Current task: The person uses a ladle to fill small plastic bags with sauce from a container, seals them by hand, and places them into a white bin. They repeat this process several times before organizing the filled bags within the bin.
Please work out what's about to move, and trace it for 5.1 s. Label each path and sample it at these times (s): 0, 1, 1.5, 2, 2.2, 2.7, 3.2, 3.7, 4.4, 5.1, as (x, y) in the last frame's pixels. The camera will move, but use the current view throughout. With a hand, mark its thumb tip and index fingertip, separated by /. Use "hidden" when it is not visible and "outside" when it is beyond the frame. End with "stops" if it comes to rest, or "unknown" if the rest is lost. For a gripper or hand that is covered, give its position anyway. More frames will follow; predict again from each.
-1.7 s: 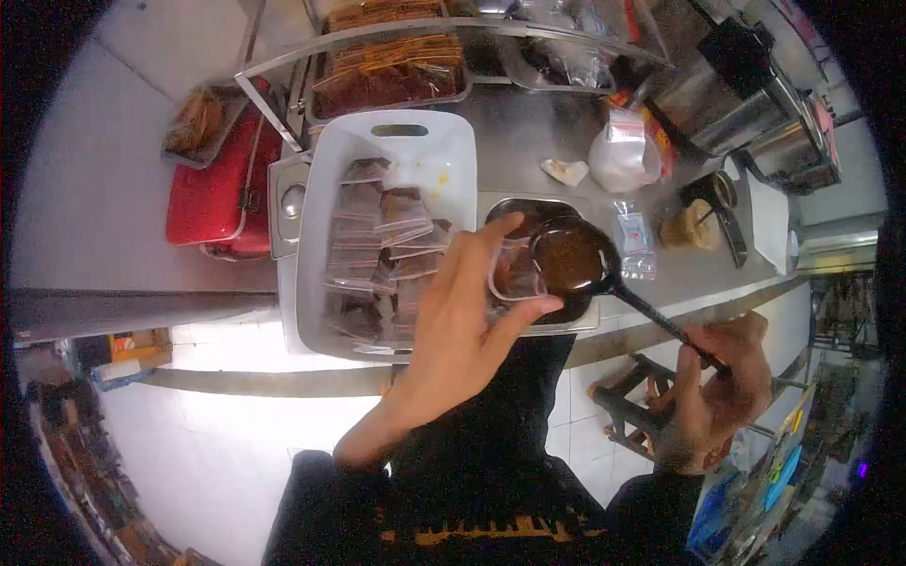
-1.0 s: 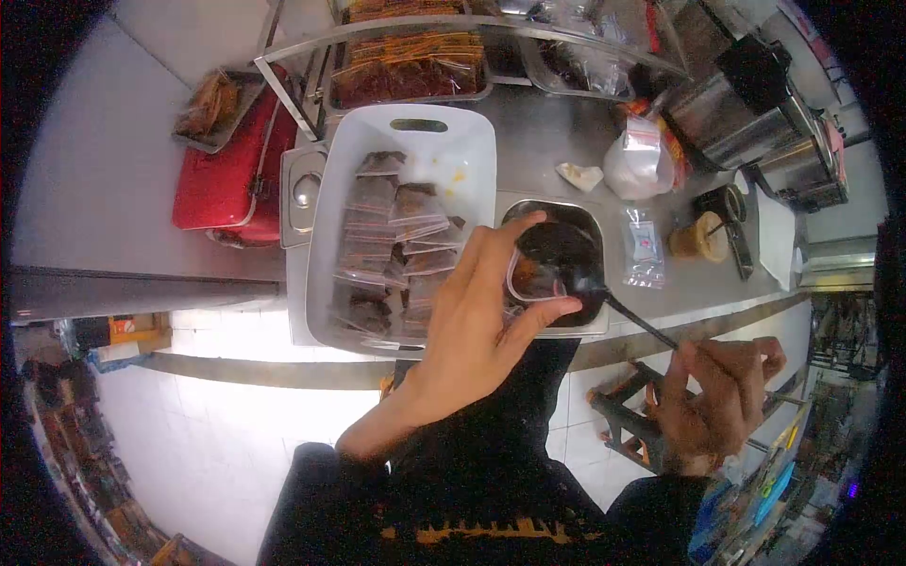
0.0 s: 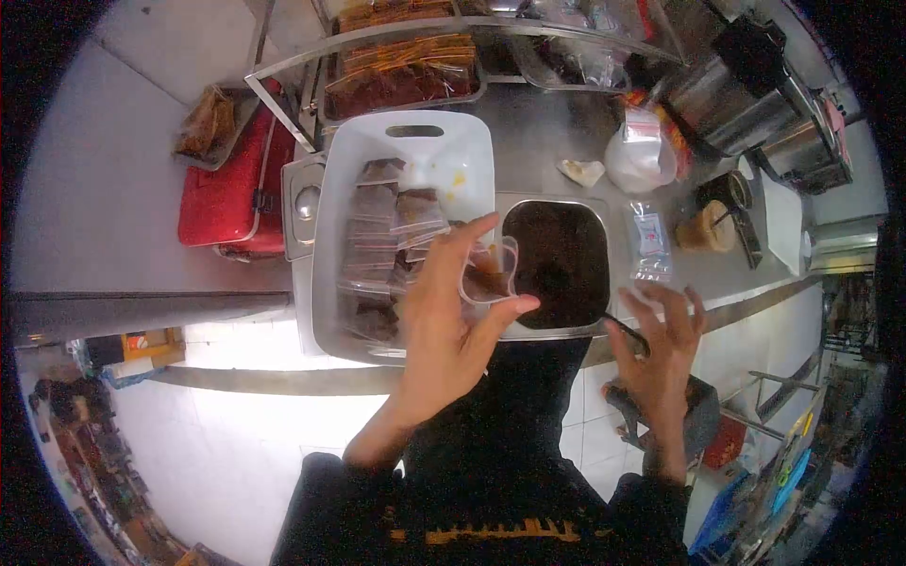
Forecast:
small clear zip bag: (490, 272) (508, 286) (469, 293) (435, 198) (433, 160) (424, 170) stops
small clear zip bag: hidden hidden hidden hidden hidden hidden (449, 327) (513, 303) (535, 356) (620, 336)
stack of empty zip bags: hidden hidden hidden (335, 359) (330, 380) (349, 370) (421, 363) (456, 406) hidden hidden
left hand: (529, 301)/(492, 224) (464, 300)/(463, 293) (423, 307)/(422, 295) (327, 284)/(296, 262) (295, 300)/(292, 300) (303, 263)/(308, 285) (387, 258)/(387, 275) (502, 339)/(505, 324) (493, 429)/(492, 388) (592, 402)/(591, 387)
right hand: (626, 332)/(630, 305) (515, 299)/(497, 262) (459, 304)/(451, 291) (423, 177)/(424, 172) (424, 153)/(427, 147) (380, 328)/(351, 304) (476, 340)/(482, 310) (521, 350)/(540, 303) (559, 378)/(532, 356) (607, 409)/(619, 399)

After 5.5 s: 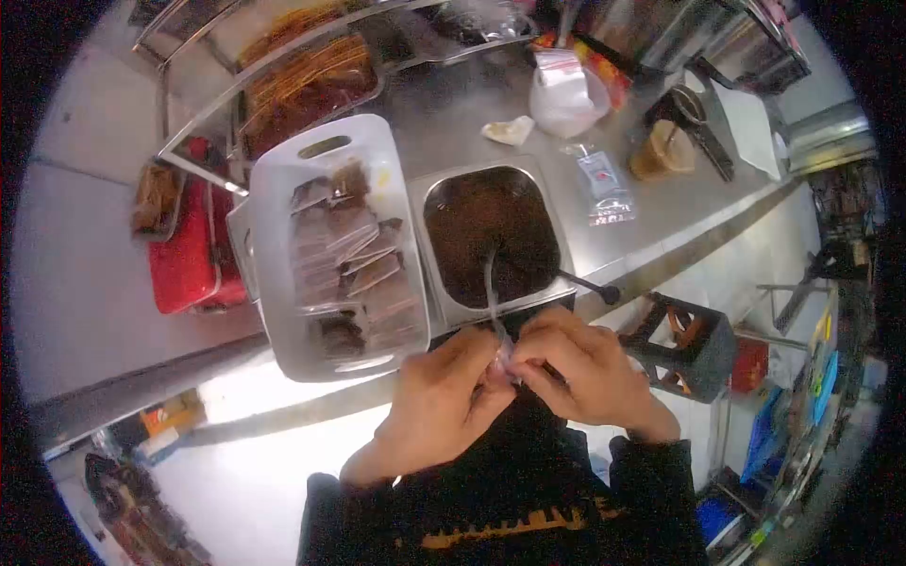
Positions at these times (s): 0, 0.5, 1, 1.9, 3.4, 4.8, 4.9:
black ladle: (561, 273) (561, 273) (561, 273) (561, 273) (548, 247) (622, 217) (633, 222)
small clear zip bag: (495, 311) (501, 295) (486, 316) (477, 368) (402, 372) (471, 252) (468, 255)
left hand: (507, 371)/(502, 357) (516, 352)/(499, 350) (510, 367)/(493, 369) (498, 388)/(523, 351) (451, 412)/(384, 327) (526, 297)/(444, 191) (522, 298)/(439, 190)
right hand: (518, 375)/(528, 355) (518, 348)/(543, 347) (525, 348)/(525, 331) (513, 402)/(524, 362) (558, 254)/(562, 247) (712, 267)/(728, 249) (717, 269)/(736, 256)

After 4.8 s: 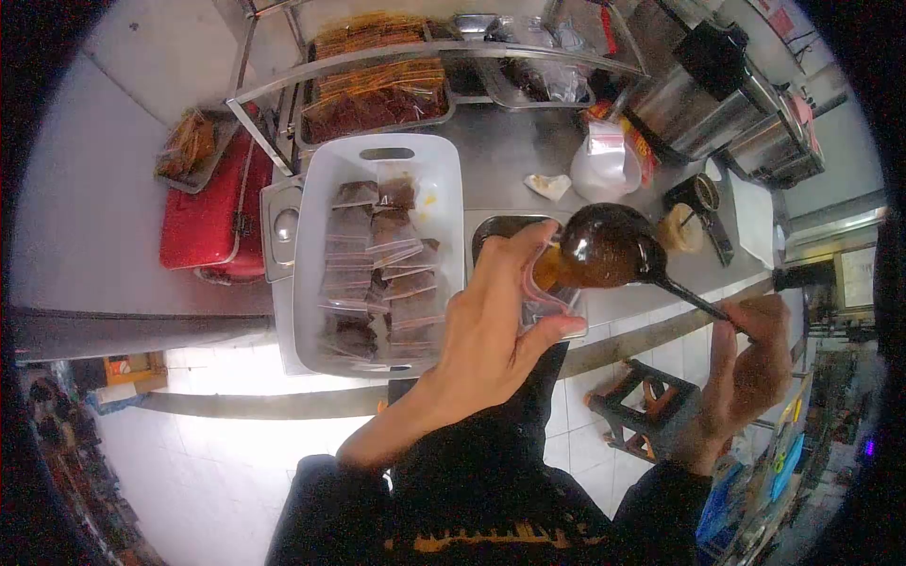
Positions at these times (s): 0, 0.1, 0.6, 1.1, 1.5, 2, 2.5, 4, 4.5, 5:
black ladle: (657, 277) (665, 282) (630, 284) (650, 251) (579, 280) (578, 293) (643, 279) (574, 332) stops
small clear zip bag: (551, 280) (551, 281) (548, 280) (537, 272) (417, 277) (420, 280) (512, 281) (514, 282) (518, 309) (494, 315)
left hand: (583, 324)/(542, 227) (581, 324)/(543, 226) (573, 320)/(533, 226) (559, 312)/(520, 223) (454, 303)/(405, 236) (455, 300)/(409, 235) (541, 316)/(504, 237) (534, 319)/(492, 238) (479, 332)/(466, 295) (437, 330)/(439, 318)
right hand: (717, 320)/(729, 309) (720, 322)/(735, 314) (701, 321)/(717, 313) (689, 307)/(690, 292) (596, 296)/(598, 287) (613, 315)/(615, 308) (705, 325)/(709, 315) (599, 332)/(604, 295) (534, 335)/(521, 317) (487, 332)/(467, 292)

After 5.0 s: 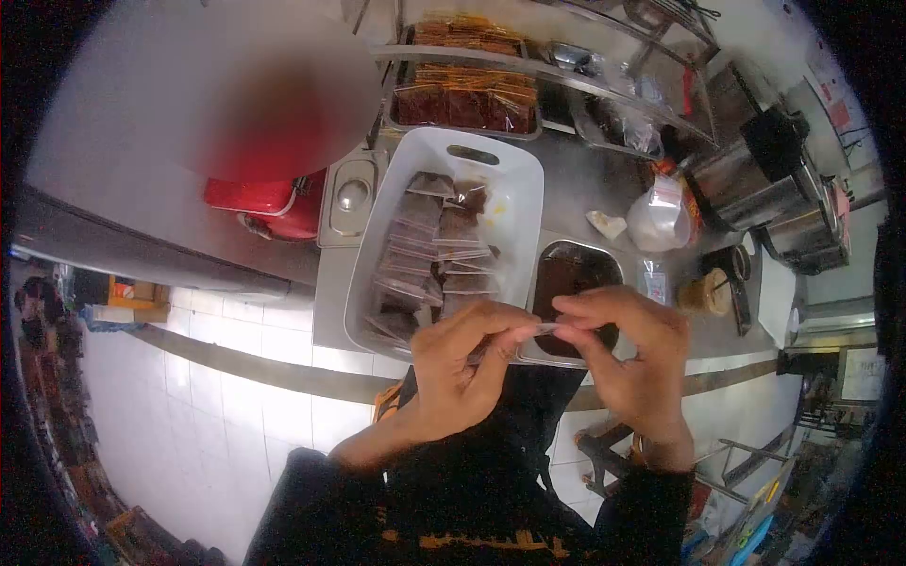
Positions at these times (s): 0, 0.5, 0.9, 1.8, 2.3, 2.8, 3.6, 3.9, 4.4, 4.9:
black ladle: (604, 363) (604, 363) (604, 363) (604, 363) (604, 363) (604, 363) (604, 363) (604, 363) (604, 363) (599, 339)
small clear zip bag: (546, 330) (506, 284) (484, 190) (491, 205) stops
small clear zip bag: hidden hidden hidden (464, 342) (484, 304) (497, 339) (509, 332) (536, 326) (560, 393) (516, 358)
stack of empty zip bags: hidden hidden (400, 351) (454, 347) (446, 384) (430, 379) (408, 371) (423, 366) (453, 356) hidden
left hand: (525, 328)/(530, 317) (485, 283)/(482, 261) (374, 261)/(369, 259) (427, 237)/(433, 262) (440, 332)/(443, 334) (492, 337)/(482, 338) (511, 363)/(498, 367) (507, 353)/(484, 318) (534, 391)/(571, 365) (535, 399)/(515, 322)
right hand: (570, 339)/(569, 299) (526, 273)/(517, 254) (499, 178)/(495, 176) (511, 340)/(499, 336) (536, 295)/(534, 298) (505, 342)/(516, 328) (534, 352)/(538, 335) (559, 363)/(580, 330) (552, 406)/(572, 377) (596, 357)/(612, 345)

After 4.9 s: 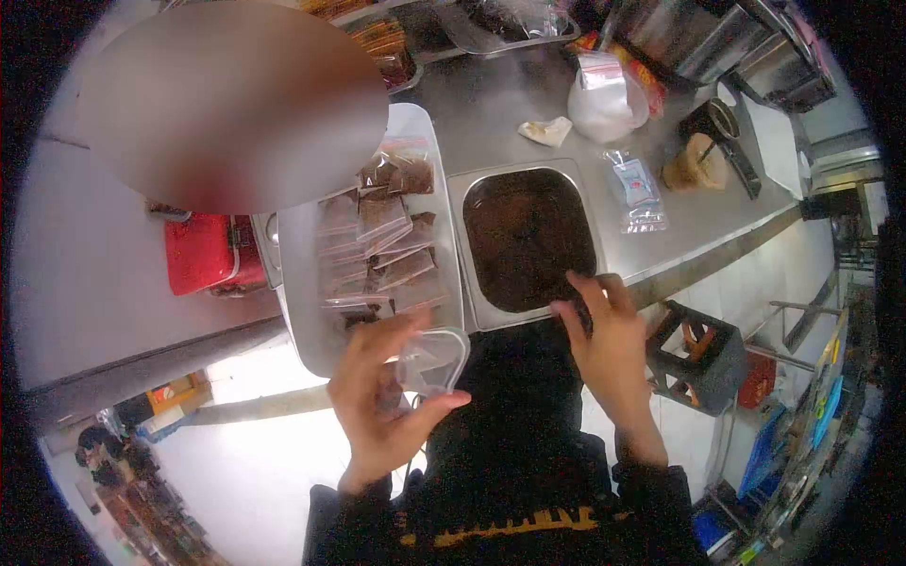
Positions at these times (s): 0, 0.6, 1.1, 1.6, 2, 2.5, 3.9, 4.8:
black ladle: (569, 276) (554, 245) (579, 240) (620, 208) (638, 230) (643, 246) (571, 228) (632, 226)
small clear zip bag: (432, 362) (434, 383) (427, 364) (478, 275) (523, 260) (518, 260) (400, 273) (463, 261)
stack of empty zip bags: hidden hidden hidden hidden hidden hidden (417, 388) (448, 389)
left hand: (475, 398)/(415, 324) (467, 426)/(430, 341) (462, 402)/(421, 323) (511, 315)/(462, 236) (567, 299)/(512, 223) (557, 292)/(505, 240) (449, 302)/(382, 232) (493, 299)/(447, 228)
right hand: (566, 303)/(582, 280) (571, 274)/(565, 251) (595, 257)/(596, 244) (694, 267)/(696, 250) (731, 289)/(736, 268) (732, 294)/(743, 285) (630, 251)/(625, 234) (696, 275)/(696, 263)

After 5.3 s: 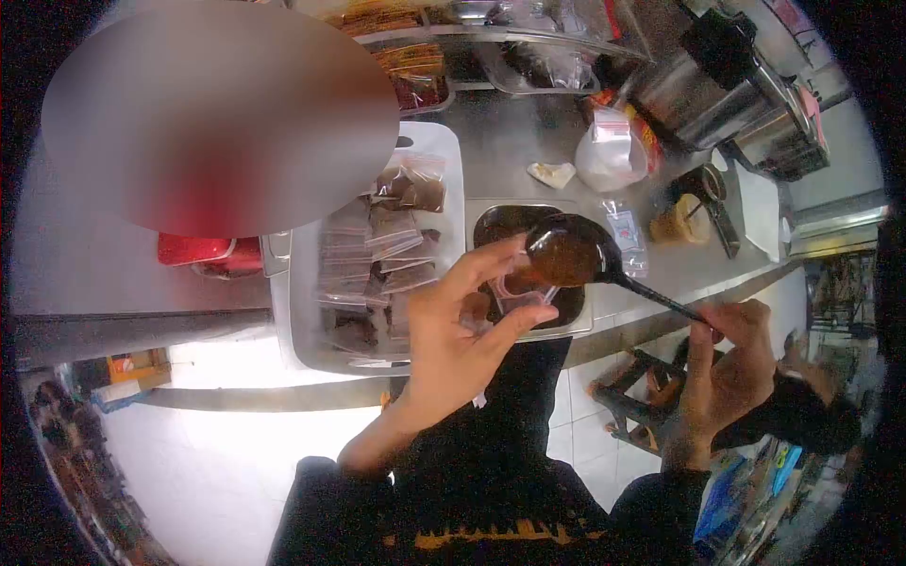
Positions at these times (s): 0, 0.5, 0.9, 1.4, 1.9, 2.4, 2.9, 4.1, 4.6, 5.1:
black ladle: (617, 277) (617, 289) (610, 270) (585, 304) stops
small clear zip bag: (524, 287) (520, 285) (519, 279) (505, 276) (492, 307) (479, 322) (433, 318) (398, 170) hidden hidden
stack of empty zip bags: (477, 398) (476, 398) (477, 397) (466, 393) (444, 407) (429, 417) hidden (286, 185) (379, 410) (584, 439)
left hand: (551, 312)/(521, 260) (540, 311)/(516, 253) (548, 311)/(519, 246) (519, 309)/(497, 246) (491, 334)/(461, 284) (470, 332)/(464, 312) (424, 329)/(427, 319) (361, 157)/(364, 146) (346, 289)/(344, 310) (619, 342)/(611, 384)
right hand: (694, 323)/(706, 310) (697, 328)/(710, 317) (671, 322)/(677, 307) (625, 314)/(631, 287) (554, 322)/(540, 312) (514, 324)/(497, 288) (461, 322)/(442, 299) (426, 157)/(424, 155) (432, 435)/(407, 403) (573, 475)/(576, 451)

